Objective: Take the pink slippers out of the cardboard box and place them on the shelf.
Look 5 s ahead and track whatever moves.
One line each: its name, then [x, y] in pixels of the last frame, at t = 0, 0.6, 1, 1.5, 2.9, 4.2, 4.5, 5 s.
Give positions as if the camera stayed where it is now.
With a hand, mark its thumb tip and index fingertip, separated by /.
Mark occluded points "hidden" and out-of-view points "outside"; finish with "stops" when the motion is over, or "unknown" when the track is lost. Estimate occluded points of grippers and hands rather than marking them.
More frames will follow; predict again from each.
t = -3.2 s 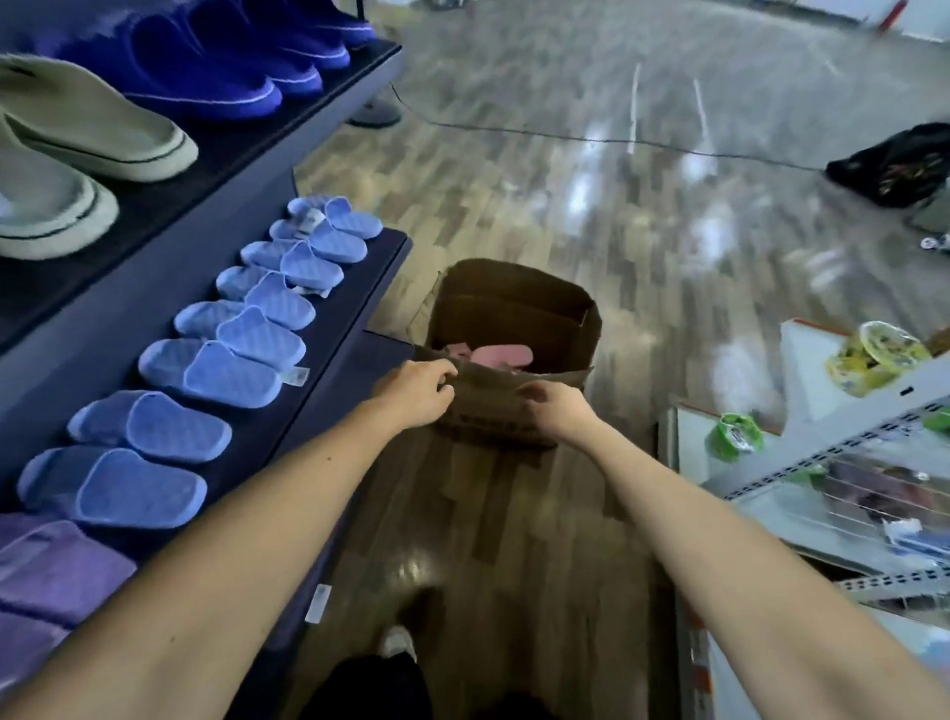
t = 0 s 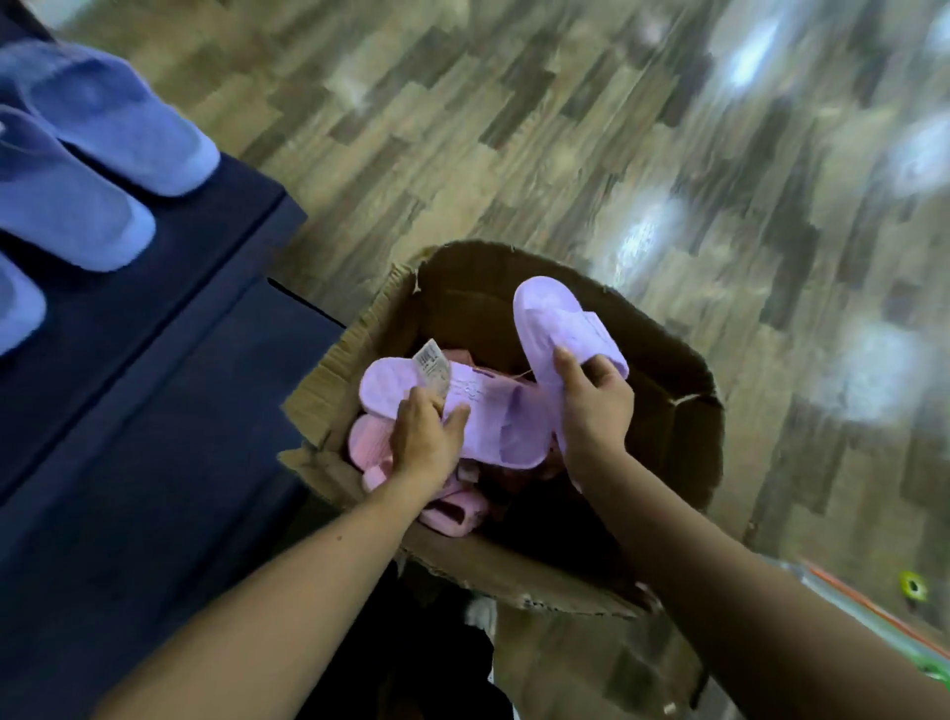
purple slipper with tag: [460, 408] [366, 518] [54, 608] outside [166, 545] [225, 408] [225, 419] [218, 442]
purple slipper: [567, 349] [253, 447] outside outside [178, 560] [238, 411] [236, 421] [217, 440]
left hand: [460, 402]/[443, 406] [390, 480]/[395, 483] [163, 539]/[176, 542] [96, 655]/[106, 642] [229, 529]/[194, 482] [290, 389]/[259, 358] [269, 397]/[254, 373] [237, 412]/[226, 388]
right hand: [561, 348]/[557, 385] [403, 378]/[425, 415] [241, 478]/[261, 492] [120, 594]/[126, 633] [235, 485]/[210, 453] [287, 349]/[272, 327] [293, 356]/[298, 343] [268, 373]/[272, 357]

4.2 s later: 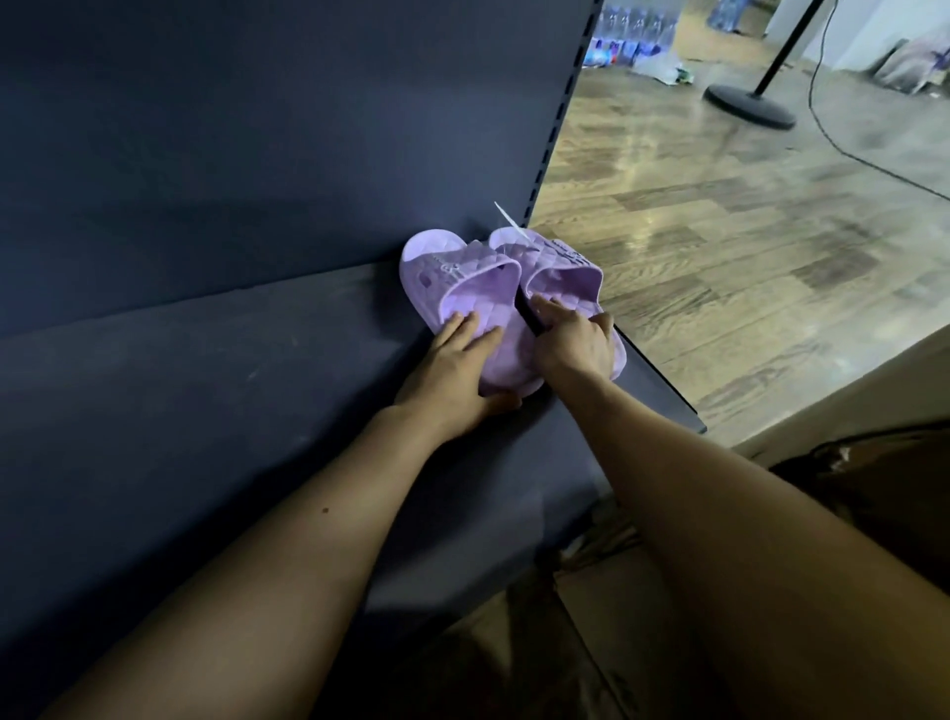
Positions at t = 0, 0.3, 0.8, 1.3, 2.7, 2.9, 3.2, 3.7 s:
purple slipper: [561, 297] [566, 308] [586, 268] [586, 268] hidden hidden hidden hidden
left hand: [520, 396]/[498, 313] [480, 387]/[478, 331] [427, 368]/[436, 314] [108, 185]/[139, 111] unknown
right hand: [545, 331]/[537, 286] [561, 341]/[568, 330] [523, 334]/[528, 320] [295, 200]/[288, 152] outside outside outside outside

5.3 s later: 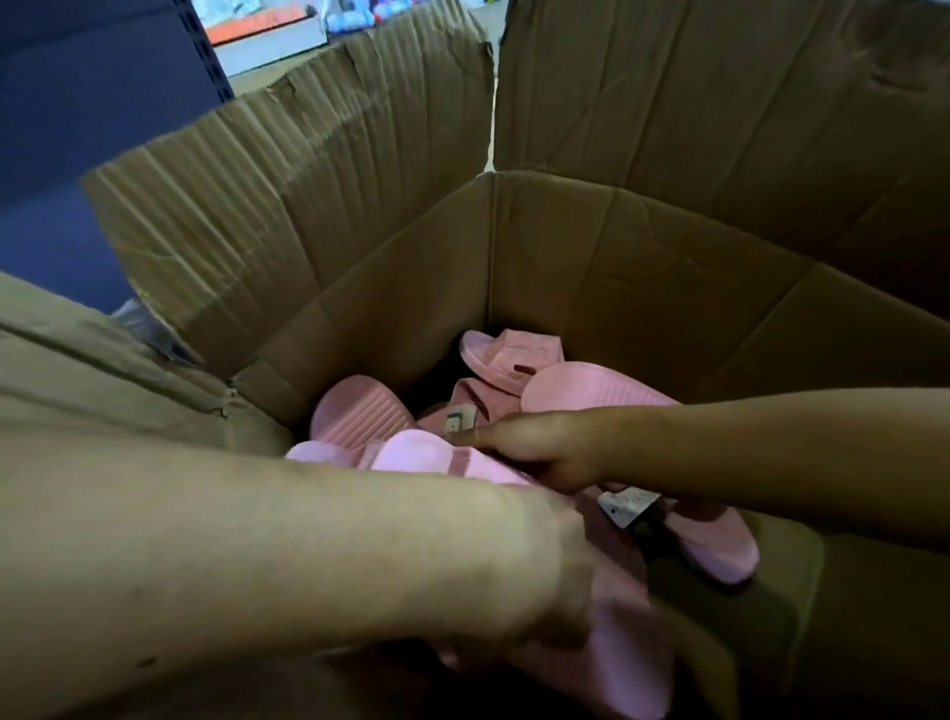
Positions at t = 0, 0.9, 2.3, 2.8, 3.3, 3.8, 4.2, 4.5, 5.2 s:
pink quilted slipper 1: hidden [509, 527] hidden hidden outside outside outside [37, 512] [68, 424]
pink quilted slipper 2: hidden [587, 405] outside hidden outside [49, 482] [132, 440] [125, 439] [124, 367]

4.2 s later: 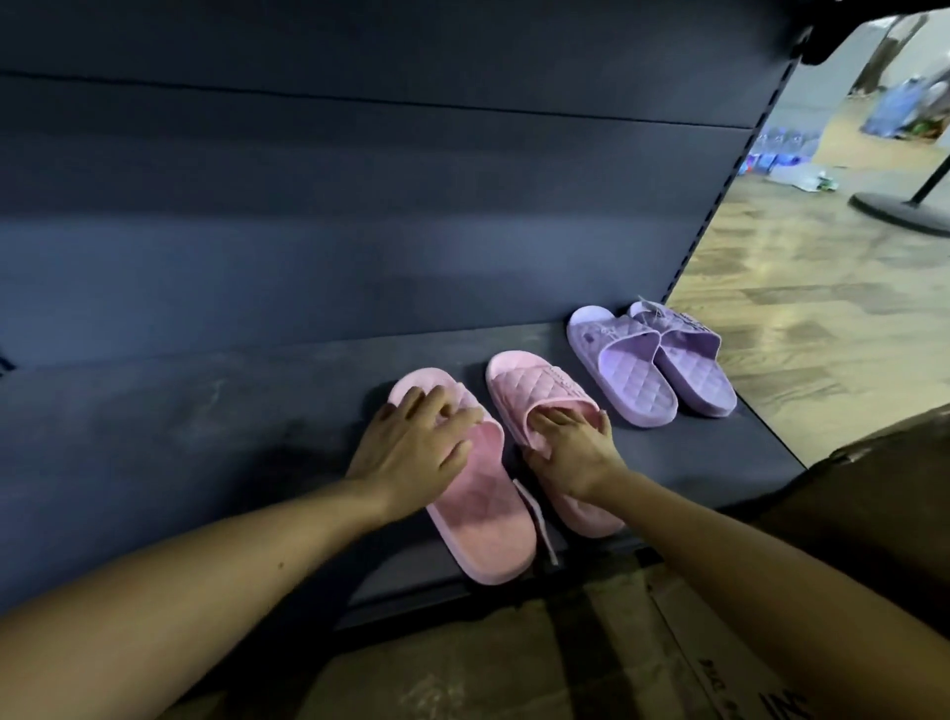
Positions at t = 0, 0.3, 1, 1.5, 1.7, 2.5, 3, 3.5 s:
pink quilted slipper 1: [463, 475] [471, 455] [495, 392] stops
pink quilted slipper 2: [555, 438] [552, 434] [557, 373] [566, 383] stops
left hand: [466, 438]/[474, 422] [481, 493]/[474, 433] [512, 414]/[492, 392] [471, 371]/[486, 339] [512, 346]/[527, 317] outside outside outside
right hand: [522, 443]/[521, 417] [521, 482]/[534, 425] [542, 399]/[537, 375] [539, 405]/[515, 369] [581, 332]/[549, 311] outside outside outside

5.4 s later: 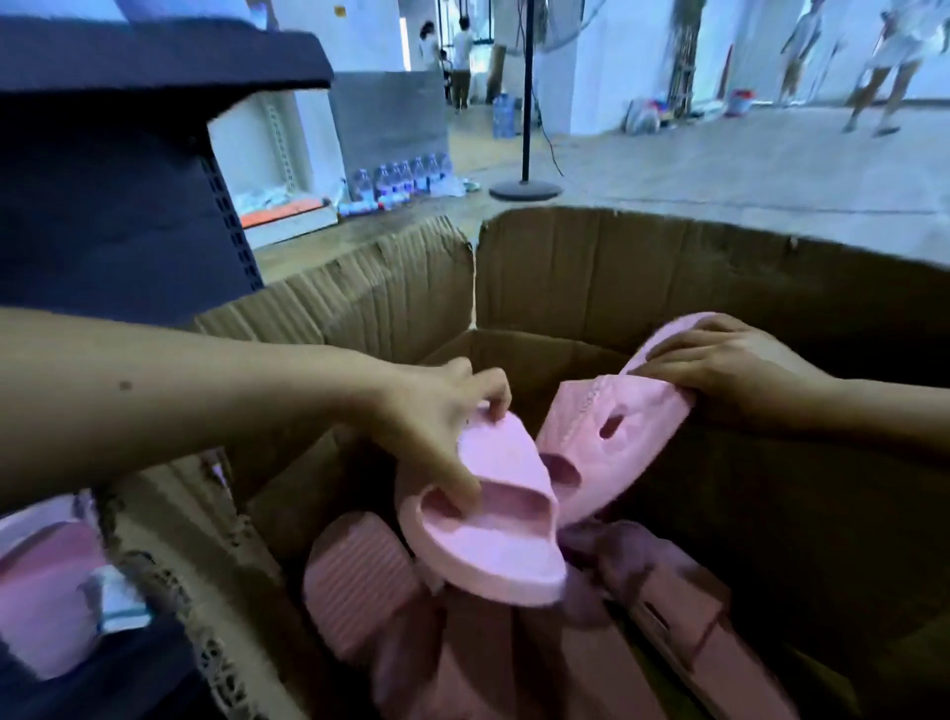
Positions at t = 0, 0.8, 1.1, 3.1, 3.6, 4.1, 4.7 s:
pink quilted slipper 3: [482, 502] hidden hidden outside outside outside outside
pink quilted slipper 4: [623, 423] [514, 218] [47, 114] outside outside outside outside
left hand: [469, 507]/[504, 427] [164, 184]/[309, 9] unknown
right hand: [676, 405]/[632, 385] [597, 265]/[574, 231] [263, 158]/[233, 112] outside outside outside outside

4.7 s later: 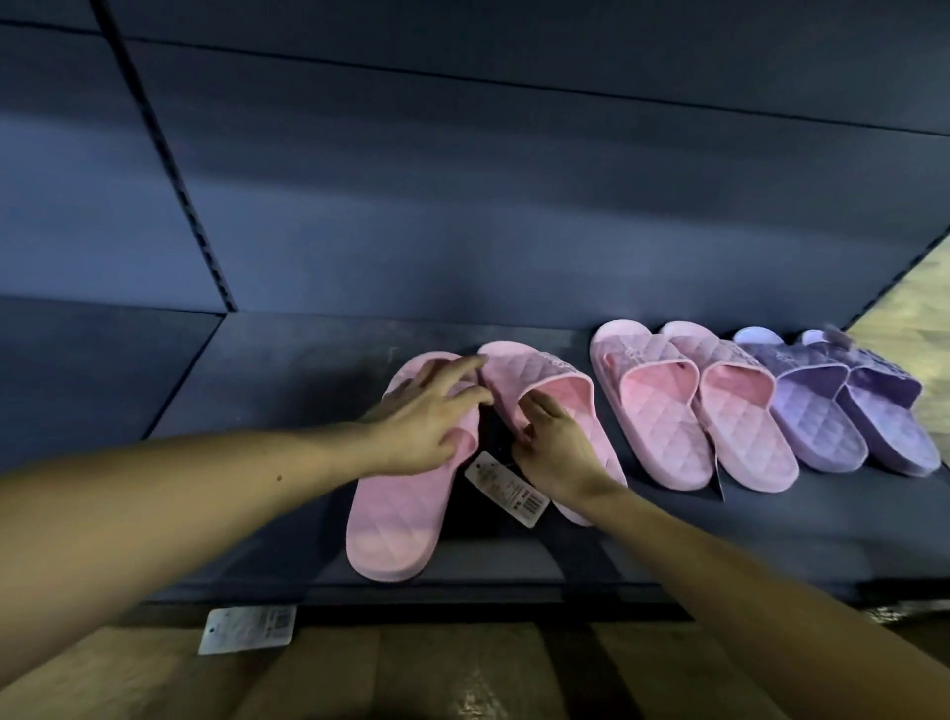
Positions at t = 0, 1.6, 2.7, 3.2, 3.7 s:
pink quilted slipper 3: [552, 423] [572, 400] hidden hidden hidden
pink quilted slipper 4: [414, 463] [477, 393] hidden hidden hidden
left hand: [452, 434]/[482, 402] [524, 393]/[520, 404] outside unknown
right hand: [508, 434]/[512, 415] [565, 409]/[557, 368] outside outside outside

